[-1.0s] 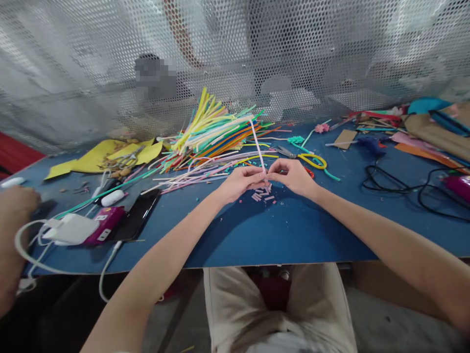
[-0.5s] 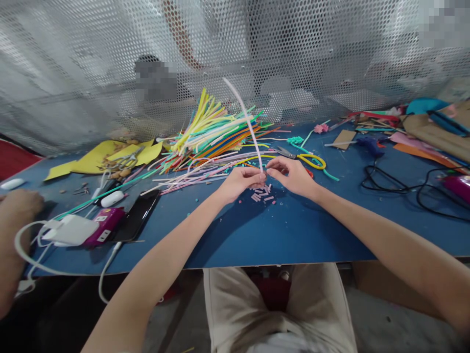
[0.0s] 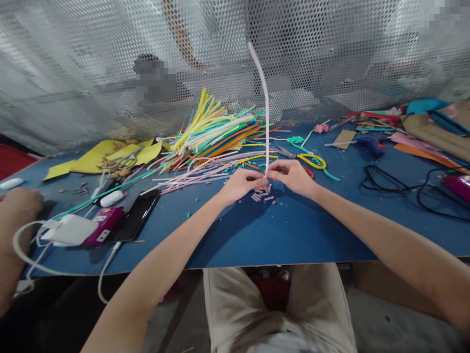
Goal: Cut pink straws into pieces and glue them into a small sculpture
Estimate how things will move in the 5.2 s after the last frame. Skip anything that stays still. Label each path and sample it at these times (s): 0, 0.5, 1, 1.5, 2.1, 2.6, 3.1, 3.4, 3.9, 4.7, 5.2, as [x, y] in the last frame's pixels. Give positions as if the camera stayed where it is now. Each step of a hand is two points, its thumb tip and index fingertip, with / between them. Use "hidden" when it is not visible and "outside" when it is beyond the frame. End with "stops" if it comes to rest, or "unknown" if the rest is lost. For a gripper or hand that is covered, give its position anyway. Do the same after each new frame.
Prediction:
long pink pipe-cleaner straw: [267, 106] [289, 108] [289, 110] [251, 106] [250, 107] [256, 115] [283, 127] [294, 123] [294, 126] [256, 146] [261, 146]
red and yellow scissors: [300, 159] [300, 159] [300, 159] [295, 159] [302, 155] [285, 168] [277, 174] [274, 175] [274, 175] [272, 176] [280, 159]
left hand: [271, 182]/[269, 183] [273, 180]/[274, 182] [272, 179]/[272, 179] [258, 165]/[258, 163] [254, 162]/[254, 160] [252, 160]/[253, 159] [258, 170]/[258, 168] [259, 170]/[258, 169] [257, 170]/[256, 170] [256, 168]/[255, 168] [265, 182]/[264, 184]
right hand: [267, 175]/[267, 175] [269, 169]/[269, 171] [269, 169]/[269, 170] [295, 169]/[307, 157] [293, 158]/[310, 166] [277, 181]/[290, 176] [272, 191]/[283, 184] [271, 190]/[282, 185] [269, 191]/[280, 185] [273, 189]/[279, 184] [271, 169]/[281, 171]

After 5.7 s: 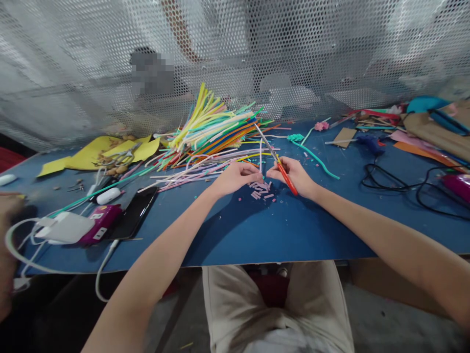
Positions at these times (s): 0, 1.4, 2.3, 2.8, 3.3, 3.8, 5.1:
long pink pipe-cleaner straw: [261, 142] [261, 142] [261, 142] [261, 142] [262, 144] [263, 143] [283, 112]
red and yellow scissors: [278, 162] [293, 153] [292, 153] [292, 152] [291, 154] [290, 155] [283, 159]
short pink straw piece: [264, 177] [275, 163] [275, 163] [275, 163] [274, 163] [273, 164] [267, 172]
left hand: [264, 178]/[263, 180] [249, 166]/[248, 173] [247, 189]/[249, 189] [233, 167]/[237, 161] [264, 170]/[256, 175] [261, 171]/[256, 176] [269, 168]/[265, 169]
right hand: [267, 176]/[276, 171] [278, 163]/[288, 161] [278, 164]/[287, 162] [276, 162]/[287, 162] [276, 162]/[285, 162] [274, 163]/[284, 162] [269, 174]/[279, 166]

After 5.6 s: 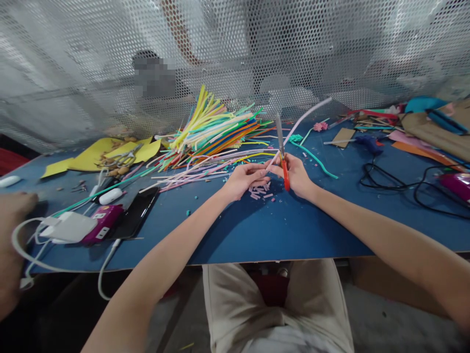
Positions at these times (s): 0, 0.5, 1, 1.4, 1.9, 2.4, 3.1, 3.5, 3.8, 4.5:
long pink pipe-cleaner straw: [295, 126] [302, 121] [302, 130] [302, 126] [300, 124] [300, 124] [297, 124] [295, 122] [252, 102] [244, 88]
red and yellow scissors: [283, 157] [286, 154] [291, 152] [289, 153] [286, 155] stops
left hand: [268, 172]/[267, 169] [272, 175]/[267, 178] [270, 172]/[267, 174] [272, 175]/[271, 176] [272, 174]/[274, 174] [270, 175]/[271, 176] [272, 178]/[272, 180] [269, 173]/[269, 175] [255, 159]/[258, 161] [252, 157]/[255, 158]
right hand: [269, 169]/[277, 165] [270, 165]/[280, 161] [274, 160]/[283, 160] [271, 164]/[281, 162] [270, 166]/[279, 164] [269, 166]/[279, 165] [269, 168]/[279, 164] [269, 167]/[278, 164] [273, 169]/[283, 164] [276, 168]/[285, 161]

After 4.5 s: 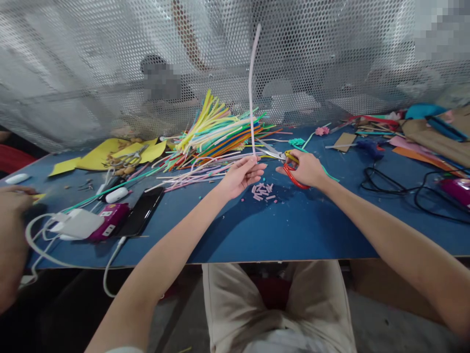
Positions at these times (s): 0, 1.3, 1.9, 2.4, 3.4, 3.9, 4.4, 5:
long pink pipe-cleaner straw: [250, 93] [282, 119] [278, 109] [245, 96] [299, 122] [278, 121] [283, 151] [283, 151]
red and yellow scissors: [287, 160] [289, 159] [289, 159] [284, 161] [276, 174] [276, 175] [275, 175] [284, 161]
left hand: [256, 159]/[259, 160] [276, 175]/[277, 179] [276, 176]/[279, 179] [253, 156]/[255, 158] [260, 165]/[262, 169] [259, 166]/[260, 170] [257, 165]/[259, 168] [259, 166]/[258, 172]
right hand: [279, 170]/[288, 164] [272, 169]/[283, 166] [272, 169]/[283, 166] [274, 170]/[284, 168] [271, 189]/[280, 183] [277, 190]/[280, 184] [277, 186]/[279, 182] [278, 169]/[288, 167]

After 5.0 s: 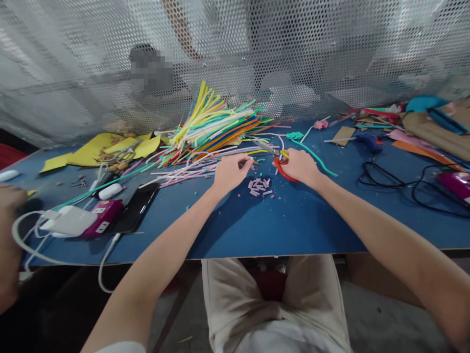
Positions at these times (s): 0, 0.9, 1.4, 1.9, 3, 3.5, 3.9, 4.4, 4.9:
long pink pipe-cleaner straw: [282, 142] [276, 127] [284, 119] [276, 117] [262, 123] [267, 121] [281, 116] [277, 117] [276, 120]
red and yellow scissors: [281, 156] [287, 151] [283, 155] [285, 154] [277, 161] [282, 155] [290, 151] [287, 152] [286, 153]
left hand: [255, 161]/[254, 167] [258, 168]/[258, 169] [261, 179]/[262, 180] [261, 167]/[261, 168] [266, 165]/[266, 163] [258, 161]/[257, 158] [249, 163]/[246, 163] [252, 184]/[250, 186] [258, 176]/[258, 176]
right hand: [275, 164]/[285, 161] [285, 163]/[288, 161] [271, 168]/[281, 164] [269, 166]/[282, 161] [264, 177]/[273, 170] [267, 170]/[277, 164] [272, 160]/[282, 160] stops

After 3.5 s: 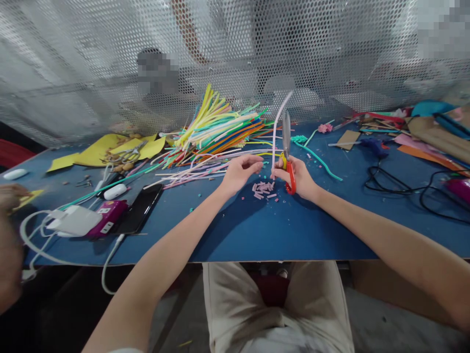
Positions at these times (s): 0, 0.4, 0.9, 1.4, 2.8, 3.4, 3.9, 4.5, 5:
long pink pipe-cleaner straw: [275, 126] [288, 120] [284, 122] [281, 125] [283, 118] [259, 112] [255, 106] [293, 116] [272, 122]
red and yellow scissors: [287, 159] [295, 154] [292, 156] [291, 157] [290, 155] [285, 160] [284, 165] [278, 172] [276, 173]
left hand: [262, 164]/[262, 161] [254, 165]/[250, 166] [256, 187]/[254, 189] [263, 179]/[262, 179] [274, 173]/[271, 168] [262, 162]/[261, 159] [254, 155]/[255, 154] [259, 167]/[261, 166] [256, 166]/[258, 164]
right hand: [272, 173]/[282, 168] [277, 164]/[287, 163] [276, 165]/[286, 163] [275, 166]/[285, 164] [274, 170]/[282, 163] [271, 171]/[280, 168] [274, 173]/[287, 171] [270, 188]/[280, 183] [275, 188]/[282, 184]

